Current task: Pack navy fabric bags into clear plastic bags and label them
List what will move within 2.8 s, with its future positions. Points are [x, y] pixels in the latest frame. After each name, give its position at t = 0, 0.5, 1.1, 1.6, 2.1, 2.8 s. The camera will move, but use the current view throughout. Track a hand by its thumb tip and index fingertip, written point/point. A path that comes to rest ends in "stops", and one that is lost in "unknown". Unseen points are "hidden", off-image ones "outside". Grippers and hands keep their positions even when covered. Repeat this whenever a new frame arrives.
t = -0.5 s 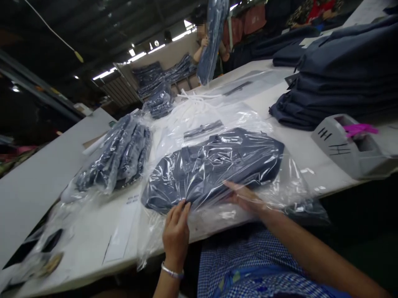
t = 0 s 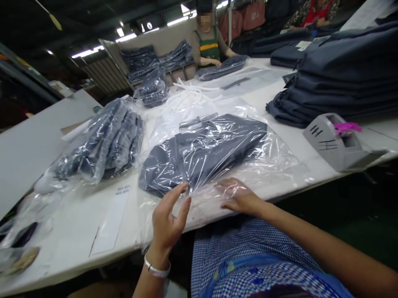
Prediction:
clear plastic bag: [208, 167] [212, 170] [210, 175] [212, 174] [227, 168] [223, 171]
left hand: [189, 198]/[188, 183] [193, 185]/[202, 169] [183, 204]/[182, 188] [173, 201]/[173, 189] [178, 234]/[173, 219] [178, 256]/[183, 247]
right hand: [222, 203]/[216, 187] [246, 211]/[234, 210] [276, 180]/[264, 172] [269, 190]/[258, 178] [261, 187]/[250, 183] [211, 186]/[201, 172]

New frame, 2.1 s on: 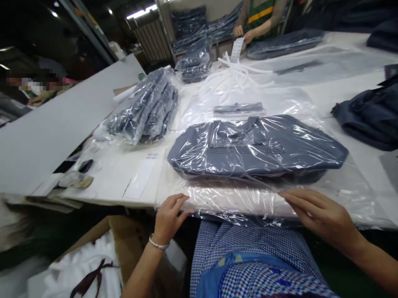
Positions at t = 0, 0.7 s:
clear plastic bag: [258, 167] [250, 168]
left hand: [191, 209]/[190, 196] [188, 227]/[193, 222]
right hand: [293, 200]/[281, 191] [233, 179]/[226, 162]

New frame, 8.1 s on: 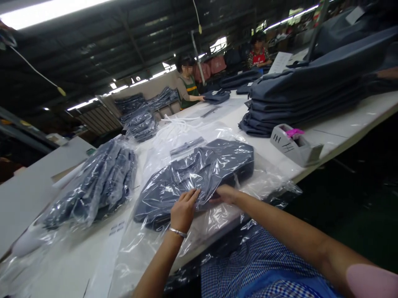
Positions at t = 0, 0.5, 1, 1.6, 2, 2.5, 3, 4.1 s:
clear plastic bag: [200, 195] [198, 194] [199, 195] [204, 193] [210, 187] [207, 190] [197, 195] [196, 194]
left hand: [192, 203]/[200, 190] [194, 208]/[202, 193] [193, 211]/[202, 195] [196, 216]/[203, 199] [186, 257]/[191, 238] outside/[143, 275] [177, 201]/[172, 188] [184, 216]/[180, 200]
right hand: [206, 187]/[205, 188] [235, 205]/[225, 201] [271, 184]/[254, 180] [216, 185]/[206, 174] [219, 189]/[209, 177] [219, 190]/[210, 179] [225, 183]/[217, 168] [258, 216]/[245, 193]

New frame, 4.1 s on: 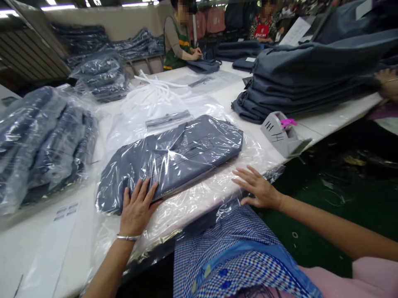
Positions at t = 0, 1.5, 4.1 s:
navy fabric bag: [171, 161] [171, 161] [189, 147]
clear plastic bag: [177, 176] [173, 177] [197, 152]
left hand: [160, 199]/[157, 182] [158, 200]/[158, 184] [109, 203]/[106, 195]
right hand: [240, 202]/[232, 179] [256, 171]/[246, 168] [213, 146]/[215, 147]

